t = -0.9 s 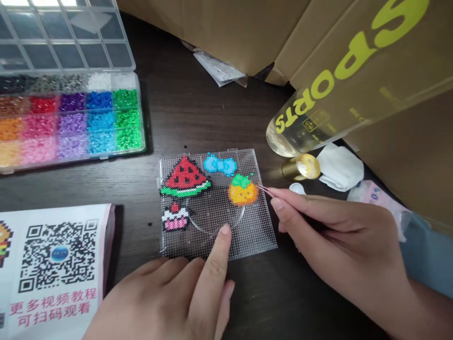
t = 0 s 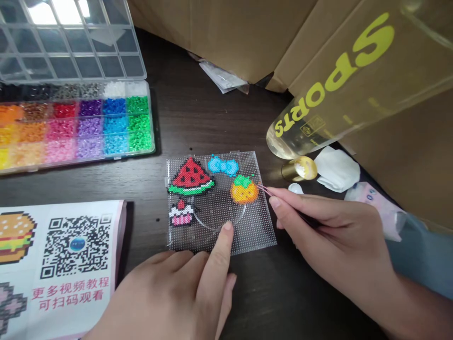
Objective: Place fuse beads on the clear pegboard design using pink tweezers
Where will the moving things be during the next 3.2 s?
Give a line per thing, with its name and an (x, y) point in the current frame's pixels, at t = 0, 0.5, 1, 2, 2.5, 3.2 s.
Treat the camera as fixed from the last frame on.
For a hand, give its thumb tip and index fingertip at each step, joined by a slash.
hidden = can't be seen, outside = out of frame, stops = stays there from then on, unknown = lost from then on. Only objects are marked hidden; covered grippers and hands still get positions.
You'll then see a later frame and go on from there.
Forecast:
right hand: (274, 203)/(259, 188) (276, 203)/(260, 193) (277, 200)/(262, 187) (277, 196)/(262, 185) (274, 196)/(257, 183) (272, 191)/(259, 178)

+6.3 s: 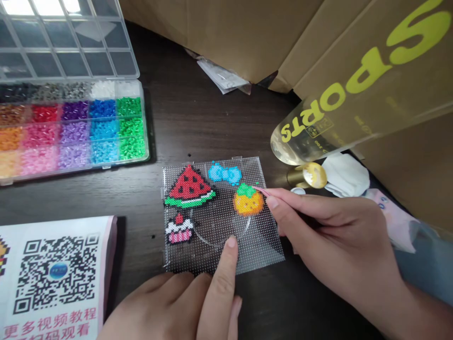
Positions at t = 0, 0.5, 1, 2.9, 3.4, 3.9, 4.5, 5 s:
pink tweezers: (263, 191) (268, 188) (269, 188) (270, 190) (270, 190) (272, 188) (217, 231) (209, 230)
right hand: (270, 203)/(259, 188) (276, 197)/(262, 184) (256, 198)/(252, 181) (277, 201)/(266, 187) (277, 200)/(264, 187) (276, 197)/(268, 187) (232, 243)/(208, 239) (219, 243)/(211, 281)

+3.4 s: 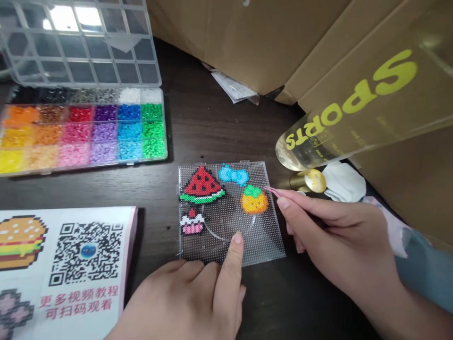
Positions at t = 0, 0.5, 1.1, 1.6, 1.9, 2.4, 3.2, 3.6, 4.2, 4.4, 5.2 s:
pink tweezers: (273, 192) (276, 190) (226, 224) (218, 224) (215, 225) stops
left hand: (225, 277)/(240, 243) (218, 285)/(239, 241) (220, 286)/(236, 246) (224, 289)/(221, 296) (217, 293)/(237, 260) (218, 294)/(242, 254) (218, 293)/(239, 258) (217, 297)/(240, 258) (216, 297)/(236, 268) (214, 302)/(237, 266) (210, 300)/(222, 293)
right hand: (279, 201)/(269, 189) (279, 198)/(271, 189) (239, 235)/(218, 232) (228, 236)/(221, 268) (223, 237)/(219, 277) (221, 239)/(217, 279) (221, 240)/(222, 280) (222, 238)/(225, 277) (225, 236)/(228, 275) (223, 239)/(227, 275) (225, 238)/(224, 271)

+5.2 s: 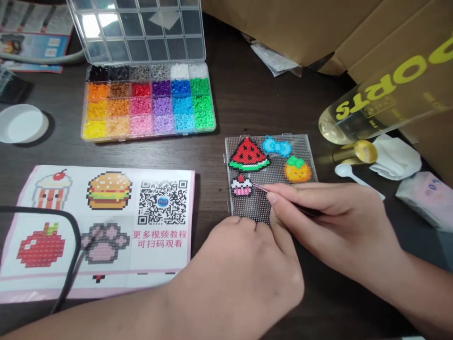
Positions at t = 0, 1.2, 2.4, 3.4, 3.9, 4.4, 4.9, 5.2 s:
pink tweezers: (263, 190) (267, 191) (265, 192) (265, 192) (268, 190) (252, 190) (228, 193) (227, 194)
left hand: (259, 249)/(267, 247) (260, 247)/(273, 234) (263, 248)/(269, 245) (266, 248)/(266, 252) (266, 249)/(272, 236) (295, 262)/(280, 255) (286, 260)/(290, 262) (287, 258)/(290, 261)
right hand: (275, 199)/(275, 225) (276, 203)/(268, 226) (274, 202)/(274, 229) (275, 202)/(262, 211) (281, 202)/(266, 191) (261, 199)/(247, 218) (239, 195)/(238, 225) (240, 196)/(236, 226)

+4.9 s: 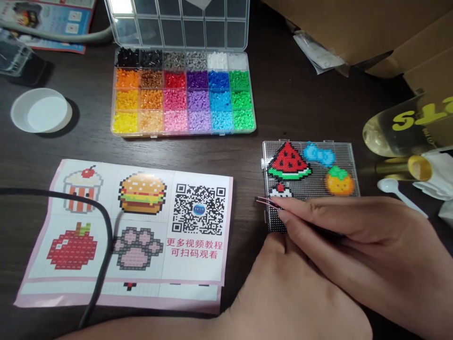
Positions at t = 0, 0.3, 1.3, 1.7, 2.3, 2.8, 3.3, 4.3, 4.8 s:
pink tweezers: (270, 202) (268, 203) (267, 202) (280, 198) (283, 199) (280, 198) (277, 200) (281, 199) (286, 202)
black fuse bead: (256, 199) (256, 199) (253, 200) (264, 195) (267, 194) (262, 196) (262, 195) (265, 194) hidden
left hand: (328, 277)/(327, 276) (330, 275)/(327, 275) (322, 272)/(320, 267) (320, 272)/(320, 263) (316, 290)/(312, 298) (319, 285)/(307, 288) (320, 289)/(312, 290) (327, 296)/(301, 293) (328, 290)/(303, 294)
right hand: (288, 207)/(280, 237) (288, 208)/(280, 239) (285, 204)/(287, 246) (300, 205)/(299, 242) (302, 206)/(309, 249) (306, 208)/(306, 245) (295, 206)/(296, 242) (297, 208)/(302, 245) (301, 209)/(304, 247)

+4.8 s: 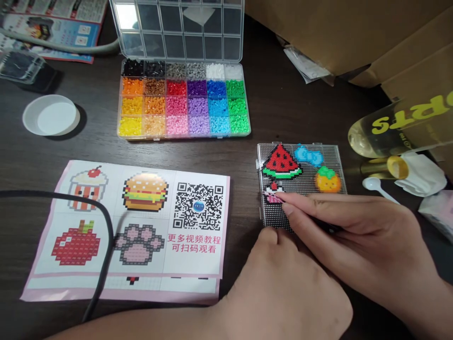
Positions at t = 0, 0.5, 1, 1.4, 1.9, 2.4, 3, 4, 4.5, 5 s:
pink tweezers: (280, 198) (286, 198) (280, 201) (285, 191) (285, 193) (291, 185) (290, 185) (288, 185) (296, 187) (292, 185)
left hand: (321, 282)/(298, 286) (318, 281)/(299, 274) (321, 284)/(299, 274) (313, 273)/(301, 268) (312, 272)/(300, 268) (302, 263)/(301, 254) (309, 259)/(297, 261) (319, 262)/(298, 258) (308, 260)/(295, 261) (297, 264)/(297, 261)
right hand: (292, 204)/(296, 239) (299, 206)/(295, 234) (295, 204)/(296, 237) (296, 200)/(283, 211) (295, 201)/(277, 204) (303, 193)/(284, 185) (302, 193)/(292, 218) (299, 192)/(285, 209) (305, 195)/(282, 193) (306, 196)/(285, 199)

